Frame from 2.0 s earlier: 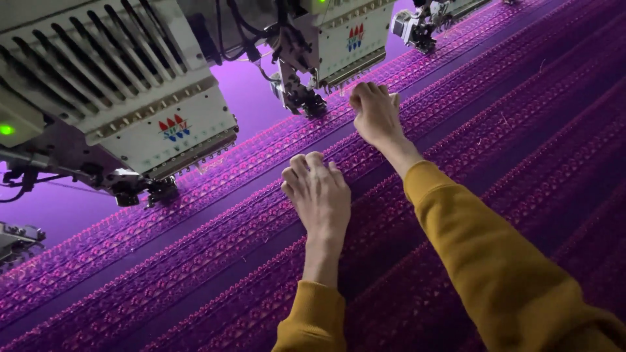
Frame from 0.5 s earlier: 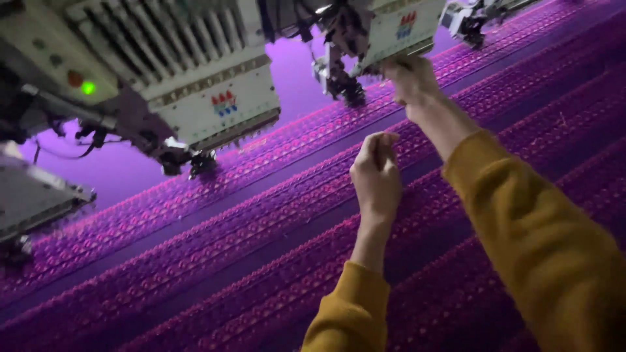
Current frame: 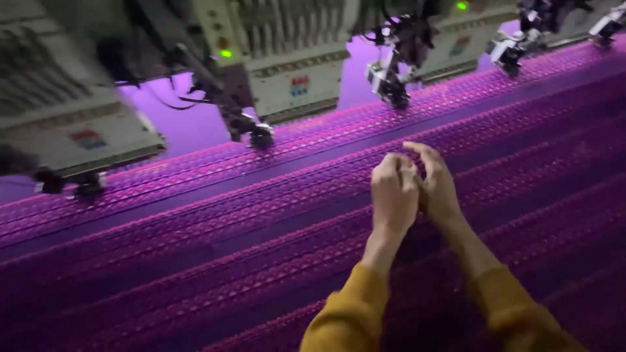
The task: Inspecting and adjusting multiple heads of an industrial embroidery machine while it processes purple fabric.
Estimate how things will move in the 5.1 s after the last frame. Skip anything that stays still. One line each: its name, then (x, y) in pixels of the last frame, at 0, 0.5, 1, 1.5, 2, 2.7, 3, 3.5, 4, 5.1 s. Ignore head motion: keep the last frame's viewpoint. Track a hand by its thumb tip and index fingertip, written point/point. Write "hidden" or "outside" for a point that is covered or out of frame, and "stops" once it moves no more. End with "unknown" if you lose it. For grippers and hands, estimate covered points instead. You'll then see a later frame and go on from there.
left hand: (397, 161)/(404, 162) (253, 139)/(256, 134) (261, 131)/(262, 122) (267, 135)/(263, 132) (278, 127)/(281, 127) (255, 134)/(256, 134) (262, 138)/(265, 143) (271, 124)/(276, 123) (112, 243)/(120, 239) (123, 225)/(129, 219)
right hand: (410, 164)/(403, 141) (285, 190)/(279, 172) (276, 182)/(272, 164) (274, 182)/(270, 163) (281, 189)/(271, 168) (276, 195)/(276, 171) (276, 199)/(277, 172) (281, 197)/(281, 170) (241, 218)/(262, 187) (177, 242)/(175, 213)

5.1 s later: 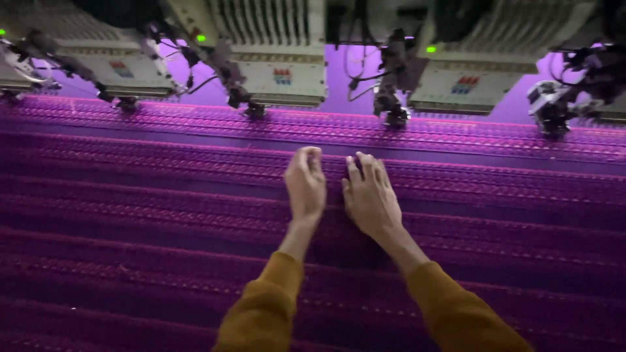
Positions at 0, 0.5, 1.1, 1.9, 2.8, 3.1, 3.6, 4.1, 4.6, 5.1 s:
left hand: (314, 154)/(318, 151) (306, 119)/(309, 115) (314, 111)/(318, 110) (308, 114)/(313, 119) (224, 139)/(226, 139) (228, 138)/(229, 139) (226, 247)/(248, 263) outside outside outside
right hand: (344, 181)/(348, 159) (319, 177)/(327, 154) (319, 176)/(327, 153) (320, 179)/(326, 155) (299, 135)/(299, 133) (309, 139)/(303, 135) (302, 255)/(292, 256) outside outside outside

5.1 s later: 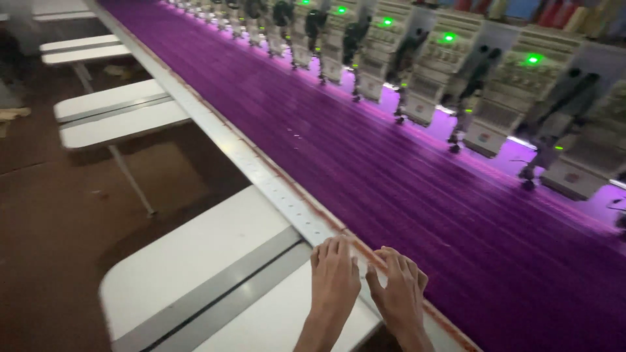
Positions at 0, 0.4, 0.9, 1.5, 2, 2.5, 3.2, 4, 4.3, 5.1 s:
left hand: (353, 260)/(353, 240) (314, 260)/(309, 239) (287, 255)/(279, 232) (231, 245)/(223, 221) (236, 219)/(225, 199) (215, 214)/(205, 195) (234, 190)/(232, 172) (287, 202)/(293, 186) (298, 212)/(306, 197) (408, 187)/(410, 176)
right hand: (370, 267)/(375, 254) (342, 258)/(349, 242) (319, 250)/(322, 232) (273, 236)/(271, 218) (272, 219)/(274, 203) (252, 208)/(254, 191) (255, 195)/(262, 181) (296, 229)/(311, 219) (309, 238)/(326, 229) (430, 197)/(441, 193)

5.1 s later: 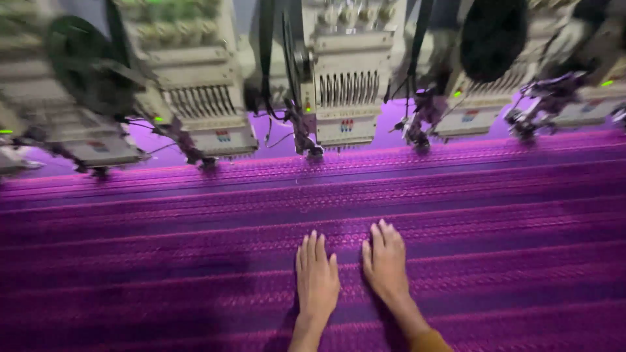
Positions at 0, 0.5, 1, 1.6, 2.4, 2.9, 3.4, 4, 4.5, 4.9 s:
left hand: (332, 258)/(320, 238) (335, 159)/(329, 159) (333, 158)/(331, 151) (346, 163)/(350, 173) (332, 159)/(334, 171) (365, 161)/(366, 170) (395, 153)/(393, 166) (395, 153)/(394, 165) (393, 153)/(389, 165) (342, 181)/(342, 192)
right hand: (366, 246)/(372, 227) (358, 150)/(366, 141) (370, 150)/(366, 149) (328, 143)/(323, 151) (334, 142)/(331, 143) (433, 163)/(433, 159) (428, 141)/(430, 138) (448, 132)/(444, 131) (418, 163)/(416, 162) (359, 190)/(359, 186)

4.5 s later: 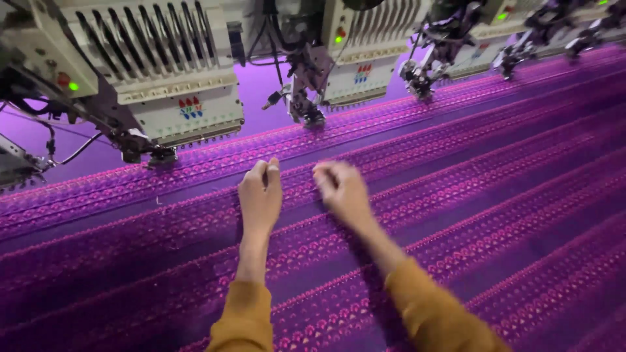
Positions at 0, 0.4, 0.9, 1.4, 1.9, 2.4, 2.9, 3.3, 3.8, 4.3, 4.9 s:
left hand: (277, 161)/(277, 179) (195, 230)/(201, 247) (160, 202)/(161, 206) (168, 155)/(170, 148) (172, 153)/(169, 148) (176, 163)/(177, 160) (156, 155)/(162, 153) (100, 235)/(101, 235) (116, 205)/(117, 202) (127, 171)/(125, 165) (133, 173)/(134, 170)
right hand: (319, 169)/(317, 167) (231, 235)/(231, 228) (213, 204)/(212, 197) (216, 183)/(216, 175) (214, 180)/(215, 172) (215, 178)/(218, 171) (215, 184)/(220, 174) (182, 219)/(192, 198) (162, 221)/(176, 196) (167, 214)/(182, 192) (168, 216)/(183, 191)

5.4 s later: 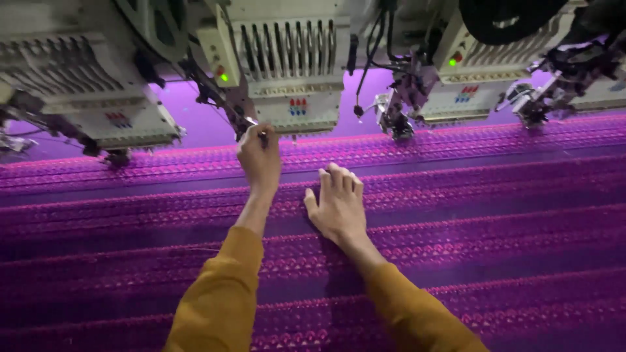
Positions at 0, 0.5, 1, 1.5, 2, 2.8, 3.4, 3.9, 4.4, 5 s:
left hand: (265, 132)/(264, 129) (270, 160)/(261, 158) (270, 156)/(272, 155) (251, 174)/(255, 173) (185, 180)/(189, 181) (198, 142)/(201, 138) (200, 144)/(202, 148) (195, 150)/(198, 150) (203, 142)/(201, 146) (199, 143)/(201, 138)
right hand: (304, 190)/(317, 170) (304, 191)/(317, 171) (307, 189)/(322, 170) (310, 190)/(323, 171) (249, 220)/(269, 187) (243, 220)/(265, 185) (245, 220)/(265, 185) (247, 218)/(266, 184) stops

